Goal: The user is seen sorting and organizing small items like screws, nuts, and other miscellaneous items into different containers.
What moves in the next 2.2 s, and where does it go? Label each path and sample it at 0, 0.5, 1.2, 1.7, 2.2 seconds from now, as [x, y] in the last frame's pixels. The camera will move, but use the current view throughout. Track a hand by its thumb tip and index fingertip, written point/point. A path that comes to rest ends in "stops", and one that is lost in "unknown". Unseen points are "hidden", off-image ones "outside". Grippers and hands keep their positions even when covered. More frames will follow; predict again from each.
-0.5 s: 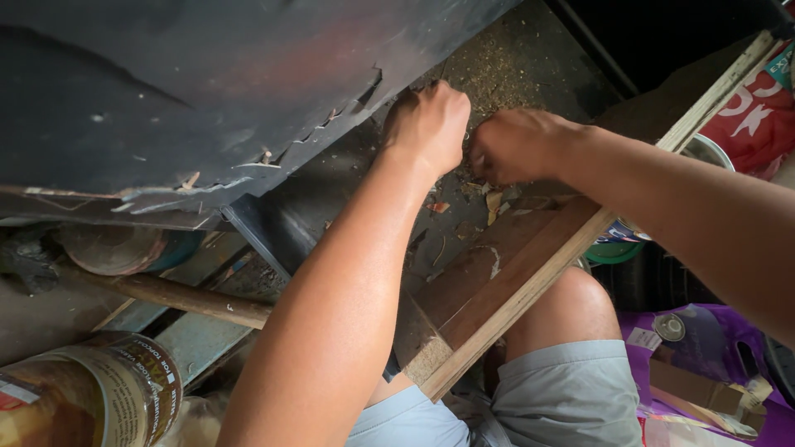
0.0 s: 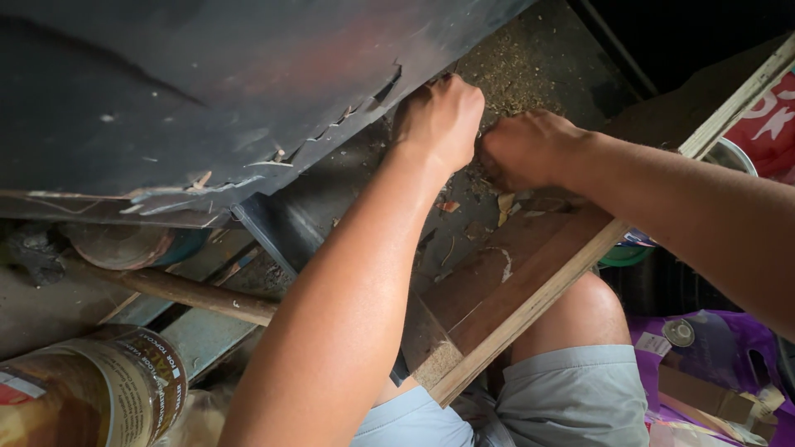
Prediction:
small green stick-like piece: hidden hidden [514, 118] [772, 168] hidden
small metal screws: hidden [515, 149] [571, 134] [776, 169] hidden
left hand: [453, 129]/[454, 104] [458, 130]/[459, 106] [496, 129]/[494, 123] [750, 168]/[743, 161] [747, 164]/[778, 124]
right hand: [503, 188]/[506, 174] [502, 186]/[507, 171] [591, 133]/[575, 129] outside/[775, 172] outside/[778, 157]

